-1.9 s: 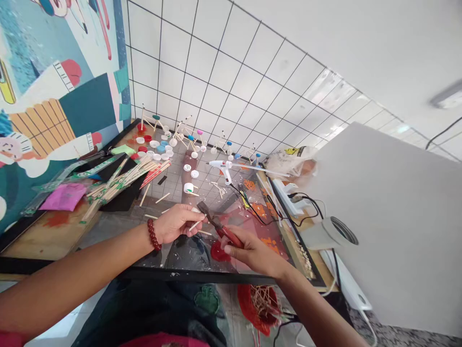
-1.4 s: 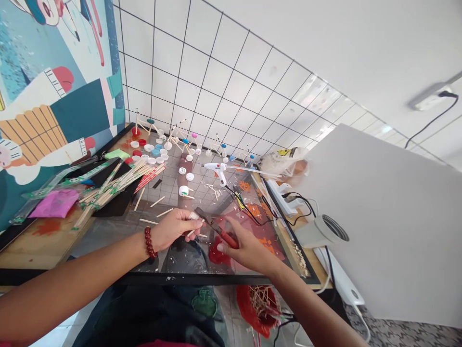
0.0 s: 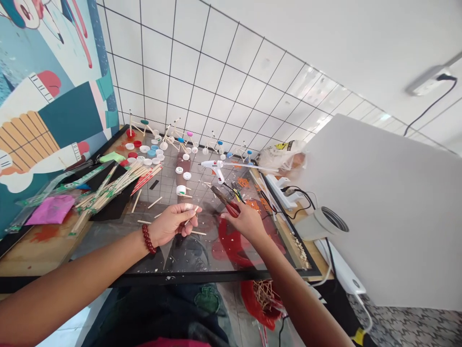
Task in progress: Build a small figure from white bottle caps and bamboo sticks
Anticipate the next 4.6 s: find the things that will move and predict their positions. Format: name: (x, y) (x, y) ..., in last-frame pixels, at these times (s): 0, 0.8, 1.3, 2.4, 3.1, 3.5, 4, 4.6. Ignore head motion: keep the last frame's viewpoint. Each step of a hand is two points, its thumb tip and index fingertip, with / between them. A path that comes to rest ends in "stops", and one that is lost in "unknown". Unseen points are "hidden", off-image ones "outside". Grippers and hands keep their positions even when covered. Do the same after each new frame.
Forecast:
red-handled pliers: (227, 203) (230, 201) (229, 202) (234, 211) stops
left hand: (199, 211)/(201, 212) (196, 207)/(196, 206) (197, 208)/(197, 207) (190, 208)/(194, 211) (196, 214)/(199, 215) (199, 215)/(199, 218) (195, 211)/(198, 213) (195, 214)/(197, 218)
right hand: (223, 214)/(232, 209) (229, 207)/(237, 207) (227, 207)/(234, 204) (196, 212)/(196, 216) (204, 204)/(207, 216) (201, 205)/(206, 219) (203, 213)/(196, 213) (204, 216)/(197, 219)

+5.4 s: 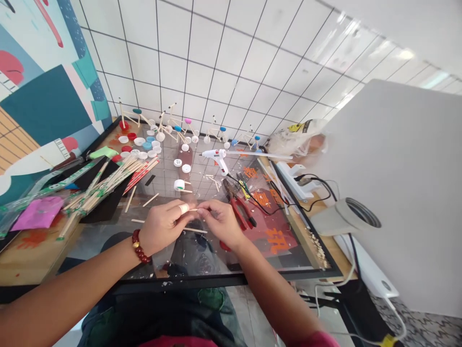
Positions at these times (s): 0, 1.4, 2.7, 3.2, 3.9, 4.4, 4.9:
short bamboo stick: (194, 210) (197, 215) (198, 213) (198, 219) (196, 214) (196, 208) (199, 210)
left hand: (191, 213)/(197, 209) (190, 215)/(198, 215) (193, 213)/(199, 216) (194, 216)/(196, 221) (194, 214)/(198, 216) (186, 207)/(187, 209) (154, 177)/(145, 176)
right hand: (198, 209)/(196, 213) (199, 216)/(196, 226) (198, 214)/(197, 225) (199, 222)/(202, 231) (211, 209)/(215, 224) (204, 210)/(202, 213) (208, 213)/(209, 213)

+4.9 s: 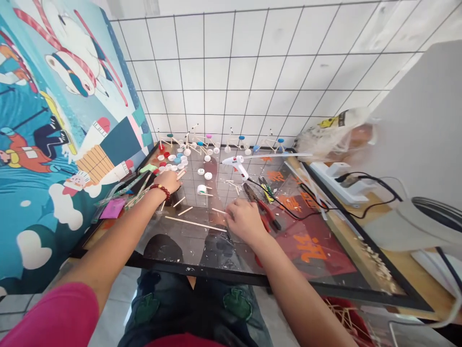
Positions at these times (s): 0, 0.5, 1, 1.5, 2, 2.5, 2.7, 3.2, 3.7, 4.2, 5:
short bamboo stick: (219, 211) (218, 211) (219, 194) (211, 204) (205, 194) stops
white hot glue gun: (236, 164) (236, 164) (236, 164) (236, 164) (236, 159) (233, 188) (233, 190) stops
left hand: (182, 183)/(175, 183) (179, 187)/(176, 187) (223, 197)/(223, 195) (215, 198)/(213, 204) (212, 192)/(212, 191) (211, 193)/(209, 193) (212, 193)/(210, 193) (214, 195)/(210, 195) (213, 195)/(209, 195) stops
right hand: (226, 214)/(228, 215) (224, 215)/(225, 215) (217, 198)/(218, 201) (222, 205)/(223, 207) (231, 163)/(235, 166) (231, 195)/(230, 195) (231, 197)/(229, 192) stops

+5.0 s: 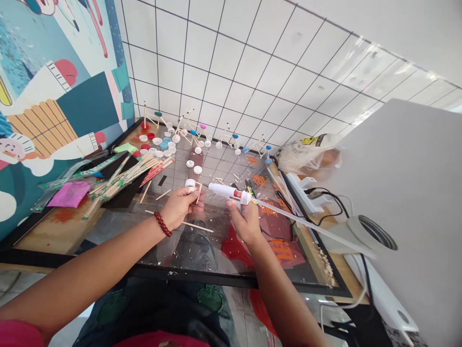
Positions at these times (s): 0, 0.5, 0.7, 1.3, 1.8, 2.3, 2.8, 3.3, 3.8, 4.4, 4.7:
short bamboo stick: (199, 194) (199, 194) (200, 192) (200, 191) (197, 194) (196, 191) (189, 179) (200, 188) (230, 177) (228, 181) (226, 181)
white hot glue gun: (230, 194) (230, 195) (233, 193) (232, 193) (226, 193) (239, 180) (227, 161) stops
left hand: (202, 192)/(205, 193) (206, 193)/(202, 194) (208, 194)/(202, 194) (206, 193)/(200, 194) (200, 192)/(201, 192) (198, 189)/(200, 190) (193, 178)/(191, 181) (205, 189)/(202, 191) (164, 175)/(155, 180) (166, 179)/(163, 178) (168, 178)/(161, 177)
right hand: (228, 201)/(224, 194) (228, 202)/(223, 196) (230, 200)/(227, 192) (229, 199)/(226, 193) (225, 200)/(221, 194) (235, 184)/(235, 180) (223, 165)/(224, 165) (203, 196)/(199, 194) (228, 185)/(225, 187) (228, 187)/(223, 188) (225, 187)/(220, 189)

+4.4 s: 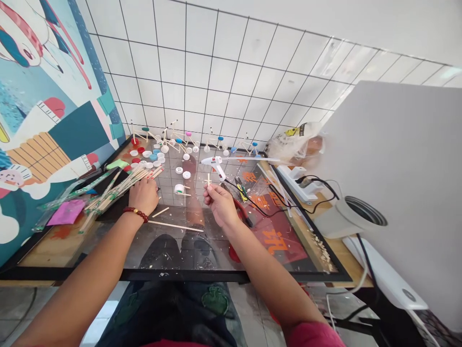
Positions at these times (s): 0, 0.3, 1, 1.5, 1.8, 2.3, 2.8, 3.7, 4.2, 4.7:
short bamboo stick: (209, 181) (206, 181) (204, 183) (201, 184) (191, 192) stops
small black strip: hidden hidden (153, 187) (163, 178) (182, 187) (184, 191) stops
left hand: (156, 188)/(154, 188) (157, 187)/(152, 187) (157, 190)/(153, 191) (164, 181)/(160, 173) (184, 189)/(182, 189) (187, 193)/(185, 192) (189, 194)/(186, 193) (190, 195)/(189, 192) (190, 196)/(189, 189) (187, 194)/(186, 189)
right hand: (207, 187)/(206, 189) (205, 187)/(203, 190) (202, 190)/(200, 192) (201, 190)/(199, 193) (195, 199)/(190, 198) stops

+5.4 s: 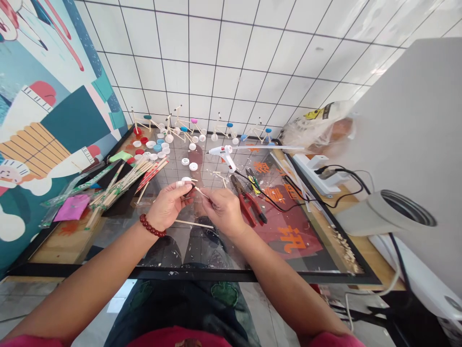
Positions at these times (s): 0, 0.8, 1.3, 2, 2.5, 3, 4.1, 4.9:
small black strip: (192, 188) (192, 186) (192, 187) (191, 189) (190, 191) (190, 189) (190, 179) (206, 185)

